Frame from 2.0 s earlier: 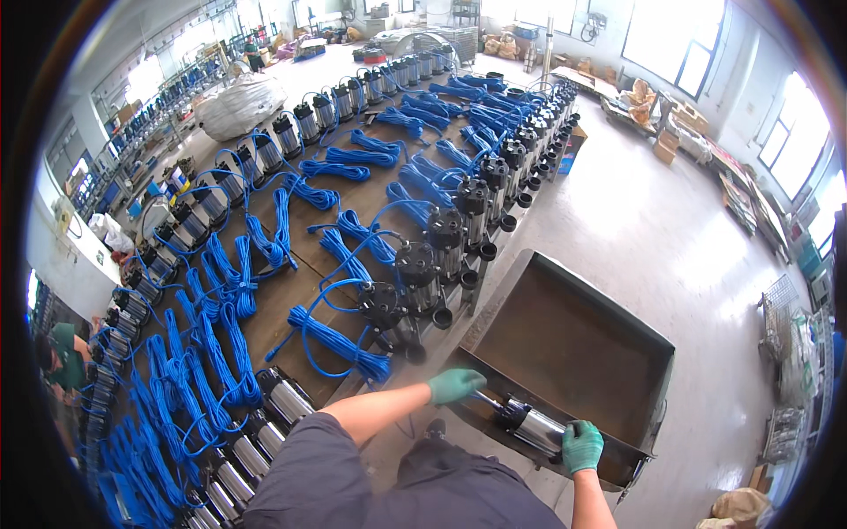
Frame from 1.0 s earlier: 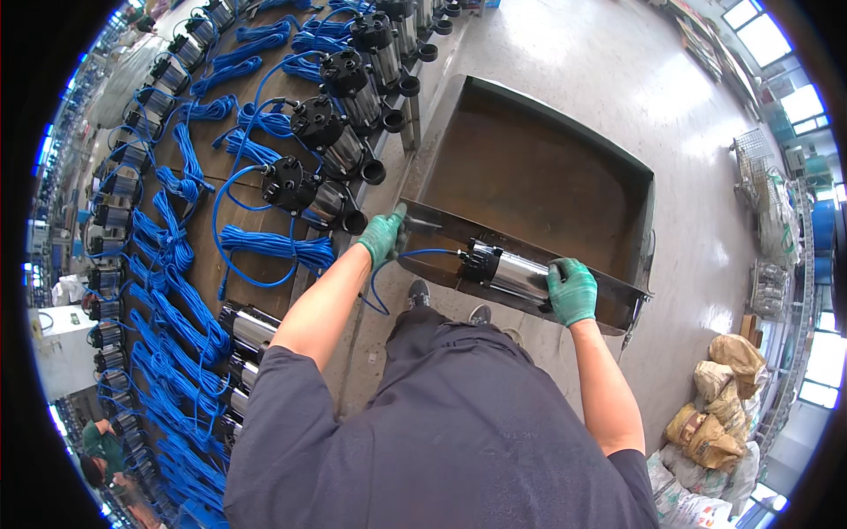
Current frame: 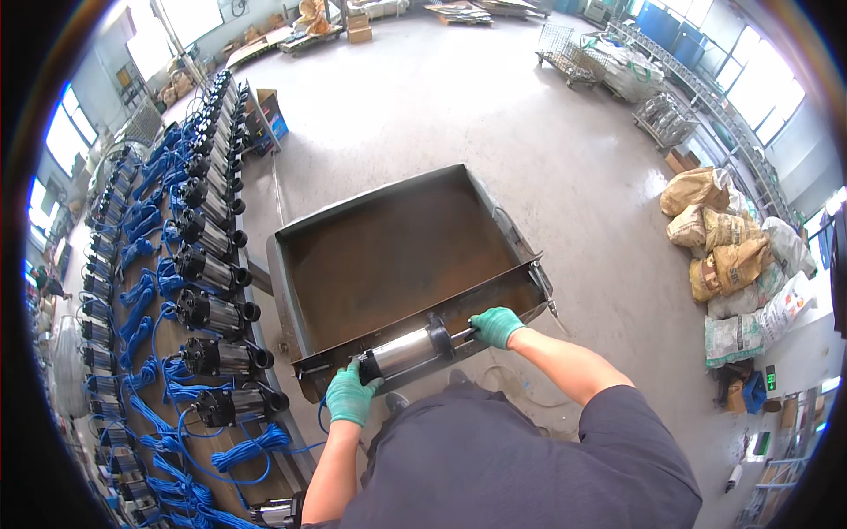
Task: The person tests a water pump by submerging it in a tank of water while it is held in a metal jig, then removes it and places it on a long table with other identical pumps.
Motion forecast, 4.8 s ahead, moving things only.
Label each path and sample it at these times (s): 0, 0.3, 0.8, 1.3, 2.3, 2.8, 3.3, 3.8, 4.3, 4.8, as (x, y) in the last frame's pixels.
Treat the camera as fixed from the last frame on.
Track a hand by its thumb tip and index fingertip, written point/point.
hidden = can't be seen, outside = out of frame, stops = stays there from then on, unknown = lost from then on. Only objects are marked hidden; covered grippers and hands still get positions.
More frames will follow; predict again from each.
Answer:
steel and black water pump: (404, 352) (402, 351) (403, 352) (406, 349) (400, 352) (430, 342) (470, 318) (465, 318) (400, 359) (459, 323)
left hand: (382, 383)/(355, 359) (380, 384)/(353, 359) (378, 384)/(352, 359) (380, 381)/(355, 357) (328, 408)/(326, 413) (336, 385)/(340, 395) (408, 354)/(408, 355) (413, 353)/(415, 358) (307, 387)/(319, 395) (392, 349)/(393, 353)
right hand: (471, 336)/(476, 328) (462, 324)/(471, 340) (464, 340)/(476, 342) (472, 326)/(459, 320) (475, 335)/(462, 325) (532, 293)/(535, 293) (516, 296)/(520, 290) (494, 302)/(497, 301) (441, 331)/(449, 322) (493, 313)/(493, 306)

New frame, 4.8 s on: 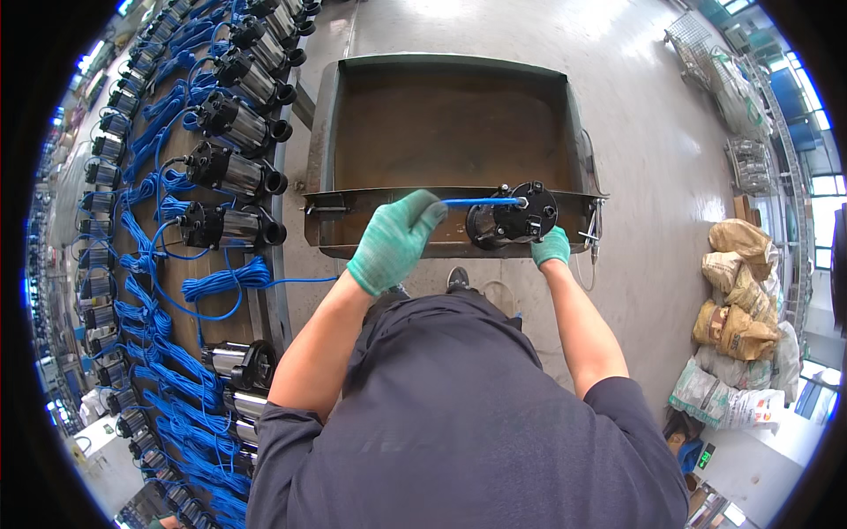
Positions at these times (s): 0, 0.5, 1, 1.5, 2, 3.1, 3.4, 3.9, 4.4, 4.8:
steel and black water pump: (507, 218) (466, 221) (437, 226) (444, 223) (443, 222) (228, 316) stops
coiled blue power cable: (228, 280) (228, 280) (228, 280) (221, 285) (212, 283) (102, 371) (122, 358) (160, 331) (156, 324) (156, 324)
left hand: (437, 209)/(433, 216) (323, 203)/(337, 217) (298, 260)/(298, 263) (244, 263)/(235, 283) (269, 245)/(246, 258) (77, 368)/(73, 368) (109, 353)/(104, 352) (171, 326)/(164, 323) (154, 218)/(178, 204) (179, 198)/(224, 207)
right hand: (536, 228)/(538, 221) (529, 217)/(518, 197) (483, 210)/(479, 196) (488, 208)/(493, 188) (495, 215)/(482, 197) (230, 300)/(241, 296) (229, 309)/(243, 307) (273, 277)/(284, 276) (379, 224)/(381, 233) (383, 233)/(382, 234)

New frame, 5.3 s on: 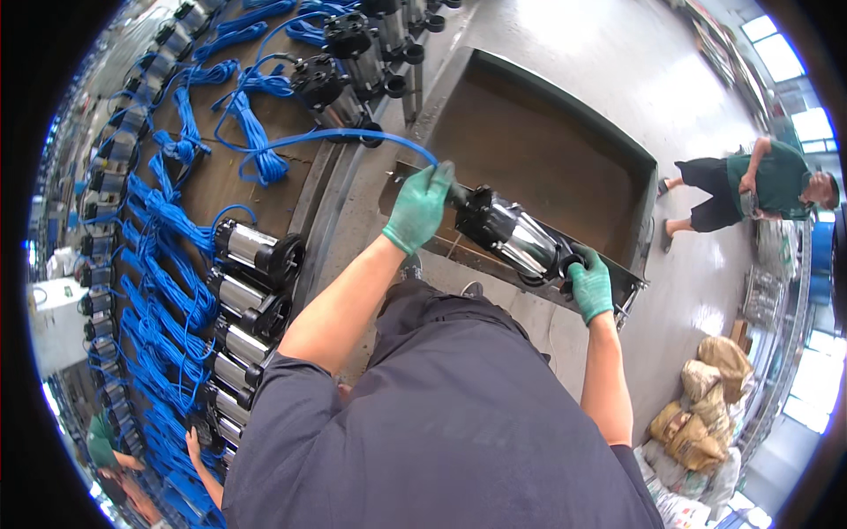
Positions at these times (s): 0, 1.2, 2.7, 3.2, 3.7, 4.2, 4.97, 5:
steel and black water pump: (519, 239) (476, 233) stops
left hand: (446, 163)/(456, 190) (466, 241)/(443, 215) stops
right hand: (571, 264)/(570, 246) (604, 317)/(621, 311) (563, 268)/(555, 273) (565, 271)/(562, 280) (572, 251)/(549, 275) (569, 270)/(557, 270) stops

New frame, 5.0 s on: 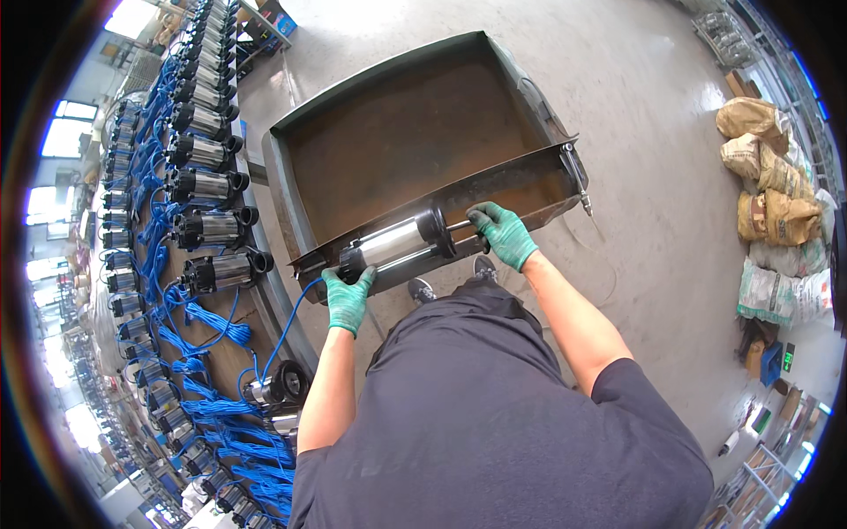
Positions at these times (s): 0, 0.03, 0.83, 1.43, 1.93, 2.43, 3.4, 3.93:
left hand: (373, 270)/(345, 266) (372, 270)/(344, 267) (353, 274)/(333, 271) (342, 278)/(323, 274) (352, 276)/(331, 272) (371, 275)/(330, 273) (378, 262)/(358, 259) (377, 264)/(348, 260)
right hand: (470, 217)/(469, 217) (470, 218)/(468, 217) (465, 225)/(457, 217) (455, 224)/(454, 222) (466, 225)/(464, 242) (474, 228)/(465, 216) (488, 220)/(475, 208) (475, 218)/(470, 206)

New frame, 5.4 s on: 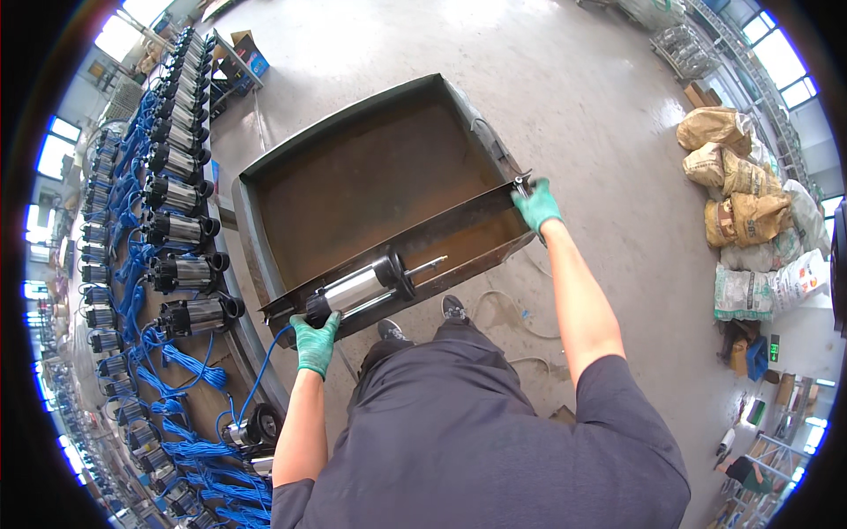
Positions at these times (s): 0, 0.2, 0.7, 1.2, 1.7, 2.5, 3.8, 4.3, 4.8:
steel and black water pump: (355, 288) (359, 289) (359, 289) (360, 289) (360, 288) (374, 284) (380, 281) stops
metal T-handle socket wrench: (279, 313) (279, 313) (279, 313) (279, 313) (279, 313) (279, 313) (308, 318) stops
pneumatic ratchet wrench with air hose: (525, 193) (516, 199) (466, 274) (466, 275) (515, 235) (530, 207) stops
left hand: (337, 314)/(313, 310) (339, 314)/(315, 313) (340, 316)/(317, 314) (341, 314)/(316, 315) (341, 316)/(316, 314) (300, 321)/(288, 313) (293, 315)/(303, 319) (304, 326)/(305, 309) (307, 328)/(302, 308)
right hand: (514, 197)/(533, 189) (502, 193)/(512, 186) (456, 242)/(447, 251) (452, 243)/(446, 254) (502, 224)/(503, 214) (455, 202)/(461, 193) (380, 246)/(385, 245) (384, 248)/(384, 244) (394, 256)/(389, 256)

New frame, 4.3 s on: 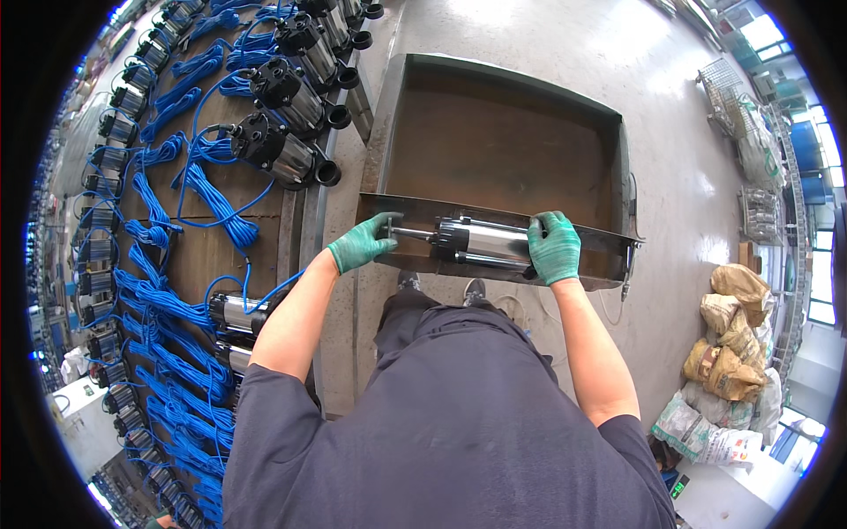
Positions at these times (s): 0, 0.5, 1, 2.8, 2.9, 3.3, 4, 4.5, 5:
steel and black water pump: (495, 243) (495, 245) (496, 247) (473, 239) stops
metal T-handle socket wrench: (408, 233) (404, 235) (409, 239) (397, 233) (397, 233) (392, 231) (403, 233) (396, 231) (390, 233)
left hand: (398, 240)/(402, 223) (394, 243)/(398, 220) (398, 245)/(404, 232) (383, 242)/(382, 236) (387, 237)/(381, 226) (378, 234)/(366, 233) (387, 234)/(388, 228) (377, 242)/(381, 220) (361, 231)/(354, 208)
right hand: (535, 223)/(536, 220) (541, 236)/(536, 233) (542, 238)/(537, 237) (524, 235)/(524, 233) (524, 236)/(524, 234) (524, 235)/(525, 234) (524, 237)/(525, 235) (526, 236)/(527, 231) (612, 264)/(607, 265)

